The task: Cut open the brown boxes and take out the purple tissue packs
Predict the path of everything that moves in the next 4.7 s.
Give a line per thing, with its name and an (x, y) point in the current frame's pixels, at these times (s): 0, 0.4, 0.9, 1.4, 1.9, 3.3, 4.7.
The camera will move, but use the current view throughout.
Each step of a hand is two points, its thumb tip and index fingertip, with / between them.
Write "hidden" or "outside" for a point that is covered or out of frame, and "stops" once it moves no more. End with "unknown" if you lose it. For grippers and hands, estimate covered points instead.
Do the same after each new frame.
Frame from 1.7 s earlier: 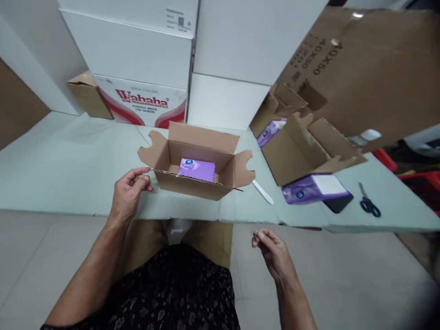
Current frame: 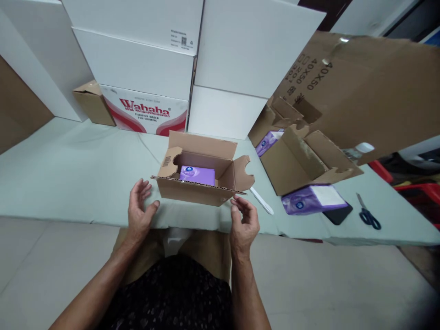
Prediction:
left hand: (157, 196)/(142, 176) (157, 178)/(159, 160) (190, 194)/(190, 184) (188, 192)/(185, 189) (185, 189)/(185, 183) (197, 234)/(193, 236) (231, 261)/(221, 261)
right hand: (235, 204)/(238, 198) (269, 180)/(265, 177) (245, 209)/(249, 220) (227, 200)/(229, 201) (239, 206)/(237, 210) (201, 244)/(204, 231) (270, 250)/(268, 255)

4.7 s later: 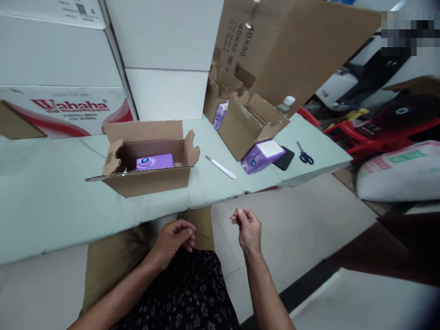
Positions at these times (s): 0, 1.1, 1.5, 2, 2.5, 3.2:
brown cardboard box: (146, 163) (146, 163) (146, 163) (146, 163) (150, 157) (157, 158)
left hand: (199, 228)/(195, 231) (191, 223)/(188, 225) (109, 191)/(114, 185) (125, 170)/(127, 167) (130, 188)/(138, 182) (137, 192)/(141, 181)
right hand: (236, 207)/(237, 212) (245, 197)/(241, 197) (240, 192)/(238, 196) (167, 158)/(163, 153) (166, 170)/(168, 157) (155, 158)/(163, 154)

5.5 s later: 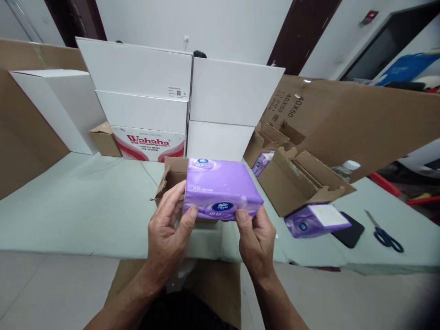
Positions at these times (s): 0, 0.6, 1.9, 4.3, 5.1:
brown cardboard box: (177, 179) (177, 179) (177, 179) outside (308, 198)
purple tissue pack: (221, 188) (226, 191) (199, 201) (205, 229) (207, 222)
left hand: (194, 207)/(188, 182) (196, 208)/(195, 185) (156, 220)/(160, 196) (185, 218)/(186, 211) (192, 213)/(188, 207)
right hand: (240, 208)/(241, 185) (243, 211)/(238, 199) (220, 227)/(231, 196) outside (305, 215)/(315, 208)

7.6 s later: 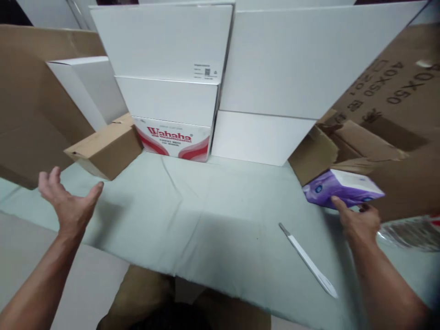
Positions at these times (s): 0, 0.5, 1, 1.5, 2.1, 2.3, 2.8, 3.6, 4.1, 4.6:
brown cardboard box: (107, 150) (140, 172) (181, 199) (233, 233) (230, 232) (230, 230) (226, 231) (222, 230) (226, 231) (227, 230)
white utility knife: (309, 261) (309, 261) (295, 248) (323, 248) (294, 243) (311, 244) (222, 212) (211, 211) stops

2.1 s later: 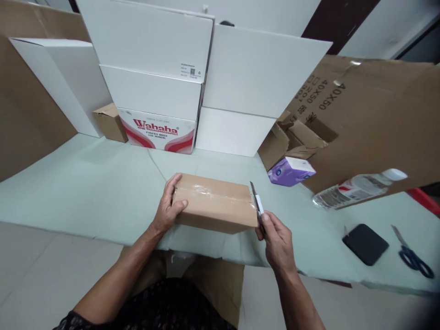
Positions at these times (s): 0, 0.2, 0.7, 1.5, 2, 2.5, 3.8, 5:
white utility knife: (258, 204) (269, 200) (210, 186) (201, 188) (202, 186) (203, 186) (203, 185) (198, 189)
right hand: (262, 211)/(254, 217) (264, 210)/(259, 201) (219, 190)/(216, 191) (212, 191)/(212, 194) (208, 187)/(209, 193) (213, 187)/(215, 192) (212, 187)/(210, 189) (213, 189)/(207, 192)

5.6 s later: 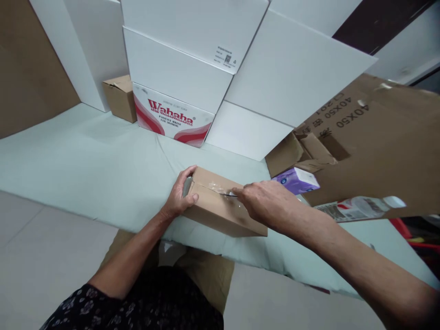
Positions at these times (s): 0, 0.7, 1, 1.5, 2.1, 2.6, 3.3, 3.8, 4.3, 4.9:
brown cardboard box: (223, 203) (225, 203) (225, 203) (225, 205) (231, 209) (228, 213) (231, 207) (236, 202) (230, 203) (231, 205)
white utility knife: (230, 193) (265, 207) (287, 218) (267, 212) (283, 220) (283, 220) (283, 220) (283, 220) hidden hidden
left hand: (198, 195)/(195, 166) (196, 195)/(193, 168) (196, 194)/(192, 168) (196, 199)/(190, 175) (195, 208)/(189, 210) (181, 216)/(189, 214) (192, 210)/(206, 207) (211, 204)/(214, 207) (195, 197)/(190, 169) (194, 202)/(188, 170)
right hand: (251, 198)/(240, 201) (281, 212)/(265, 209) (301, 221)/(287, 216) (274, 220)/(268, 216) (270, 250)/(265, 235) (256, 230)/(250, 222) (241, 203)/(248, 188) (271, 198)/(266, 186) (277, 208)/(277, 196) (254, 208)/(253, 210)

